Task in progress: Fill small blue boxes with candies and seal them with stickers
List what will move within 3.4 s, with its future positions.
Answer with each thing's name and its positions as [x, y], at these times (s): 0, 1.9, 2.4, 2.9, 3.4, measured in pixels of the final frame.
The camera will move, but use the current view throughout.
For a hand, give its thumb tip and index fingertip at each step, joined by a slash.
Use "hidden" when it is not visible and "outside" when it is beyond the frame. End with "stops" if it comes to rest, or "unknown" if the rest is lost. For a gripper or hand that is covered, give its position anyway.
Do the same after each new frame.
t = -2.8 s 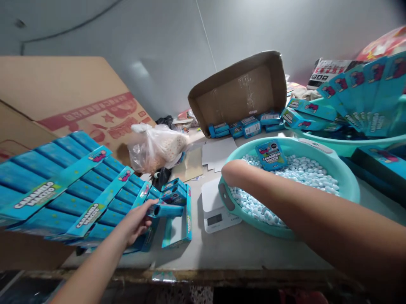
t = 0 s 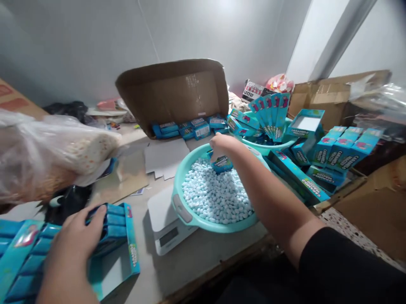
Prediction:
small blue candy box: [107, 236] hidden [94, 240] stops
small blue candy box: [221, 161] [149, 198] stops
small blue candy box: hidden [191, 162] [199, 169] [213, 180] [184, 166]
right hand: [213, 164]/[213, 150] [198, 170]/[193, 152] [200, 183]/[207, 146] [208, 154]/[208, 167] [198, 192]/[206, 169]

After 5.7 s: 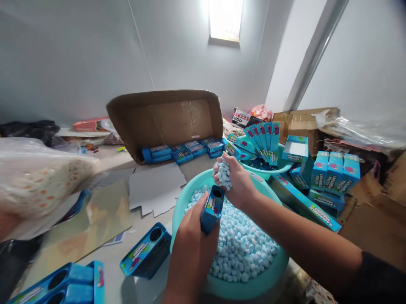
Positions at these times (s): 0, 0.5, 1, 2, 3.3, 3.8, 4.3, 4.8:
small blue candy box: [213, 209] [216, 214] [216, 214] [218, 213] [205, 210] [210, 207] [211, 204] [201, 206]
left hand: [213, 217]/[207, 192] [215, 222]/[214, 196] [215, 224]/[214, 196] [215, 223]/[216, 198] [208, 213]/[202, 197] [210, 218]/[204, 195] [212, 219]/[200, 197] [206, 211]/[192, 198]
right hand: [222, 154]/[220, 162] [225, 157]/[220, 166] [225, 167]/[220, 164] [232, 153]/[215, 168] [207, 189]/[207, 194] [216, 180]/[210, 178] unknown

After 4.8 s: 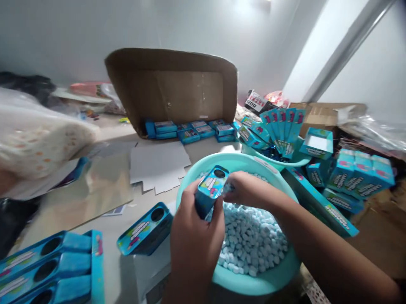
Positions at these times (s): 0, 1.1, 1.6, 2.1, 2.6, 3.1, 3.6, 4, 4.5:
small blue candy box: [211, 191] [234, 200] [234, 198] [233, 197] [231, 199] [229, 198] [218, 194] [219, 195] [216, 173]
left hand: [216, 197]/[201, 181] [230, 208]/[226, 188] [229, 208]/[226, 188] [230, 207]/[224, 189] [230, 207]/[222, 188] [230, 207]/[221, 188] [221, 201]/[207, 184] [224, 199]/[208, 183] [178, 202]/[141, 178]

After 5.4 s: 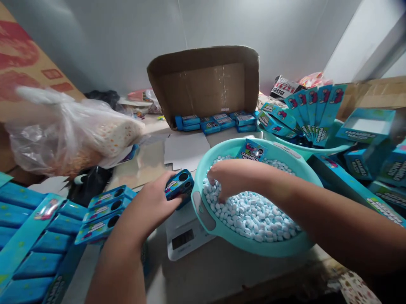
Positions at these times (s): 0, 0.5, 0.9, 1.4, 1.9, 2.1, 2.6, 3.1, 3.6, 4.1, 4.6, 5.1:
small blue candy box: [179, 186] [177, 167] [214, 177] [215, 176] [214, 175] [215, 175] [214, 176] [215, 175] [215, 175] [214, 177] [213, 177] [209, 177]
left hand: [182, 194]/[184, 177] [189, 177]/[165, 158] [215, 183]/[197, 166] [215, 183]/[196, 167] [214, 184]/[195, 169] [214, 184]/[195, 169] [214, 183]/[195, 169] [214, 183]/[196, 169] [214, 184]/[197, 169] [213, 184]/[197, 170] [210, 182]/[196, 171] [211, 181]/[193, 170]
right hand: [225, 203]/[218, 191] [218, 176]/[223, 175] [212, 143]/[213, 143] [218, 153]/[218, 153] [222, 159]/[221, 158] [222, 161]/[219, 159] [215, 153]/[215, 156] [213, 144]/[214, 154] [211, 128]/[213, 150] [271, 47]/[261, 113] [277, 58]/[262, 120] [229, 167]/[213, 162]

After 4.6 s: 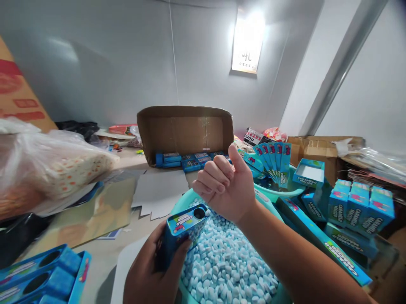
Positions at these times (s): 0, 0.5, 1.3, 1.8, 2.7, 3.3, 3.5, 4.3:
small blue candy box: [186, 230] [182, 230] [172, 229] [181, 225] [184, 229] [185, 227] stops
left hand: [182, 237]/[169, 222] [184, 236]/[165, 221] [180, 237]/[158, 226] [183, 235]/[166, 216] stops
right hand: [234, 141]/[229, 178] [203, 219]/[187, 213] [203, 237]/[197, 213] [202, 230]/[201, 226] [175, 209]/[178, 202] [179, 209]/[182, 203] [178, 212]/[182, 204] [183, 190]/[184, 191]

